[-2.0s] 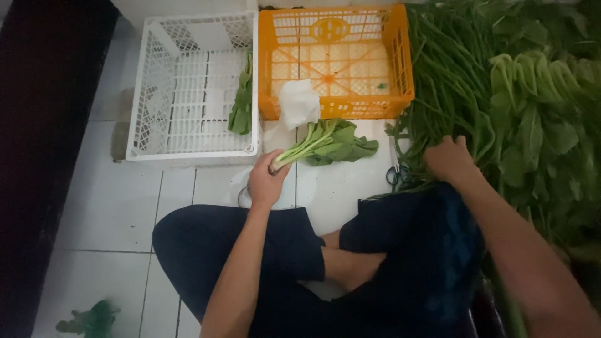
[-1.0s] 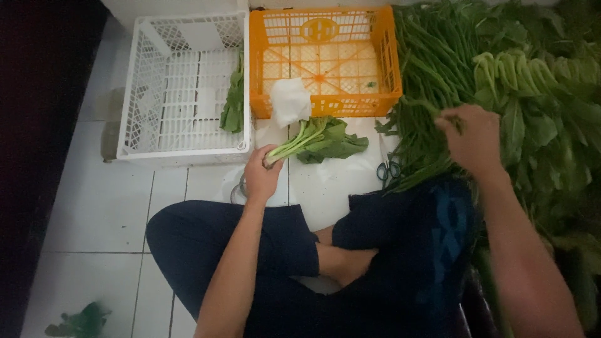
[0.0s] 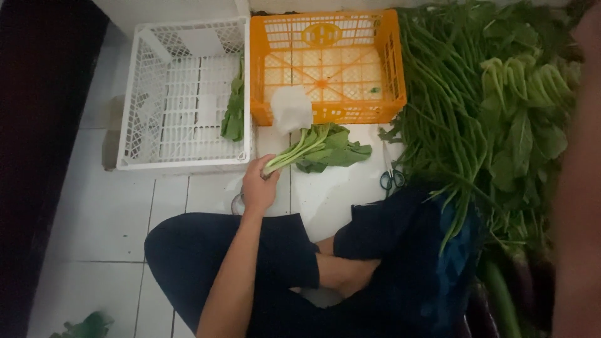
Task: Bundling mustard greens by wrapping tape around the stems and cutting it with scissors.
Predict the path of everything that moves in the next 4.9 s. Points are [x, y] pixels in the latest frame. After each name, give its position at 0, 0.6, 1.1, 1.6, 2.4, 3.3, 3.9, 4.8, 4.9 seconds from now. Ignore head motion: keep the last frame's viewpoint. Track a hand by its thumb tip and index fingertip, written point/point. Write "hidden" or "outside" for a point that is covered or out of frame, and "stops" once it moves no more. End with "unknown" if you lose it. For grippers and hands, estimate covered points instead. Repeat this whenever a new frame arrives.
bunch of mustard greens: [317, 150] [319, 150] [320, 151] [318, 151] [318, 151] [319, 152] [319, 157] [341, 160] [341, 161]
handful of long green beans: [462, 191] [462, 191] [462, 191] [462, 191] [462, 191] [482, 178] [472, 185] hidden hidden
left hand: [277, 171]/[273, 156] [277, 174]/[274, 157] [278, 174]/[274, 158] [279, 176]/[276, 159] [278, 173]/[274, 157] [280, 178]/[277, 162] [287, 177]/[280, 161] [296, 191]/[295, 178] [294, 192]/[294, 179]
right hand: outside/[564, 3] [517, 96]/[526, 89] [520, 86]/[517, 66] [515, 99]/[515, 67] [460, 140]/[467, 143] [498, 198]/[501, 199] [315, 216]/[310, 199] [354, 189]/[362, 190] [354, 189]/[361, 197]

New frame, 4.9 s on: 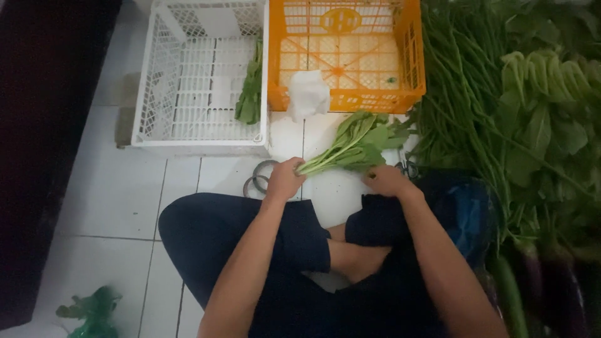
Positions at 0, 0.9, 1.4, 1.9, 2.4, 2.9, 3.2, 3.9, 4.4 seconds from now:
left hand: [303, 176]/[303, 163] [302, 180]/[304, 166] [306, 178]/[305, 166] [307, 177]/[306, 166] [309, 179]/[307, 170] [308, 174]/[304, 163] [286, 173]/[282, 171] [273, 178]/[266, 163] [263, 176]/[257, 164]
right hand: [364, 176]/[370, 184] [352, 164]/[331, 140] [363, 158]/[345, 137] [365, 153]/[352, 130] [334, 173]/[332, 158] [333, 174]/[327, 146] [342, 165]/[342, 140] [361, 152]/[364, 143] [341, 184]/[333, 176]

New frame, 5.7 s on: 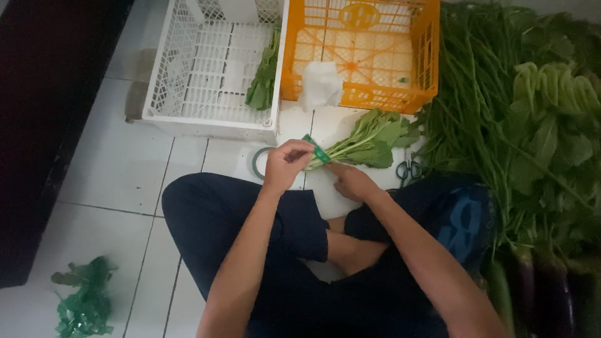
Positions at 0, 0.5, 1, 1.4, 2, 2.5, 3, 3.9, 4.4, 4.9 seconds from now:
green tape roll: [314, 151] [322, 157] [331, 162] [332, 163] stops
left hand: [310, 155]/[313, 149] [315, 163]/[327, 149] [337, 183]/[339, 138] [334, 183]/[340, 139] [331, 183]/[340, 140] [332, 182]/[340, 139] [337, 181]/[341, 144] stops
right hand: [336, 185]/[326, 164] [333, 175]/[342, 151] [334, 175]/[343, 156] [334, 175]/[343, 163] [334, 173]/[345, 161] [335, 173]/[346, 169] [333, 173]/[345, 171] [333, 174]/[346, 172] [333, 173]/[346, 171] [335, 171]/[348, 164]

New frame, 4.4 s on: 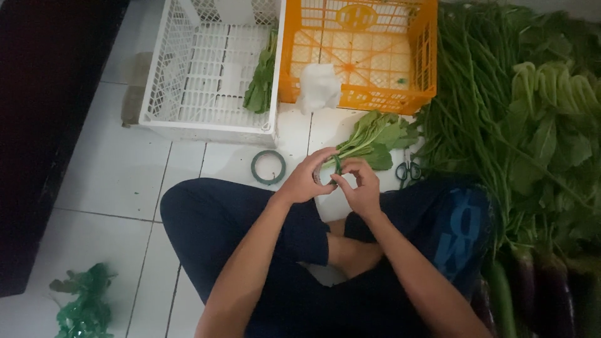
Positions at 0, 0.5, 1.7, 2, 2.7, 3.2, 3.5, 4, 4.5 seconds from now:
green tape roll: [328, 171] [328, 172] [323, 176] [323, 177] [323, 178] [331, 185] [334, 185] [331, 185] [328, 183]
left hand: [335, 184]/[338, 149] [337, 186]/[336, 150] [332, 192]/[328, 161] [331, 192]/[328, 163] [331, 191]/[326, 165] [334, 194]/[330, 191] [333, 195]/[333, 190] [333, 190]/[334, 194] [331, 189]/[330, 188]
right hand: [331, 176]/[343, 174] [332, 174]/[345, 167] [337, 175]/[337, 168] [339, 181]/[339, 171] [341, 191]/[338, 178] [348, 186]/[346, 183] [354, 176]/[355, 173] stops

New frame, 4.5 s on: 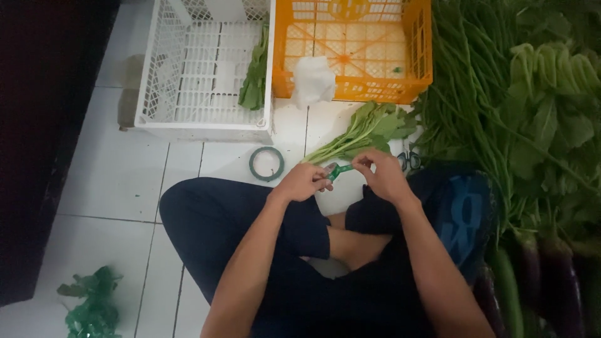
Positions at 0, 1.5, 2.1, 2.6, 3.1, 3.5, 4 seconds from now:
green tape roll: [326, 177] [330, 191] [329, 192] [328, 194] [330, 195] [331, 176] [328, 176]
left hand: [330, 183]/[328, 181] [338, 198]/[339, 182] [339, 199]/[341, 180] [343, 200]/[340, 184] [341, 201]/[341, 186] [340, 177]/[337, 163] [334, 175]/[336, 164]
right hand: [353, 165]/[356, 163] [363, 161]/[365, 160] [363, 162]/[364, 162] [361, 159]/[363, 157] [370, 151]/[371, 145] [414, 154]/[421, 164] [418, 160]/[431, 168]

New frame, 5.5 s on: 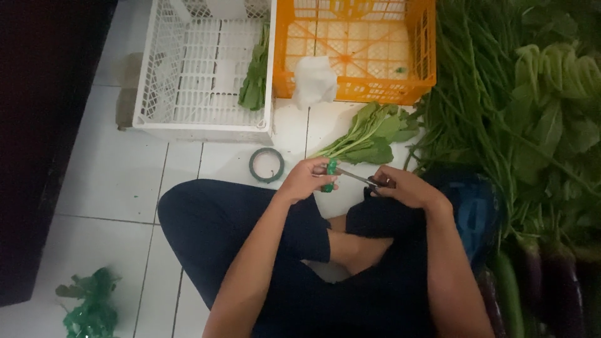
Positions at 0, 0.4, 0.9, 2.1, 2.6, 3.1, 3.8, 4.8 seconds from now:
green tape roll: [328, 177] [327, 179] [329, 182] [334, 183] [337, 187] [338, 190] [326, 201] [251, 162]
dark-handled scissors: [365, 180] [362, 182] [408, 161] hidden [402, 162] [402, 162] hidden hidden
strip of green tape: hidden hidden [336, 170] [342, 175] [345, 178] [347, 178] [357, 171] [359, 162]
left hand: [336, 177]/[338, 165] [339, 181]/[338, 164] [343, 186]/[338, 165] [340, 194]/[346, 178] [342, 197]/[352, 183] [341, 199]/[349, 186] [333, 204]/[345, 183] [267, 157]/[262, 143]
right hand: [378, 191]/[377, 183] [375, 189]/[375, 183] [405, 163]/[410, 171] [377, 162]/[384, 155] [352, 175]/[350, 164] [355, 169]/[354, 167] [370, 159]/[372, 158] [369, 159]/[375, 154]

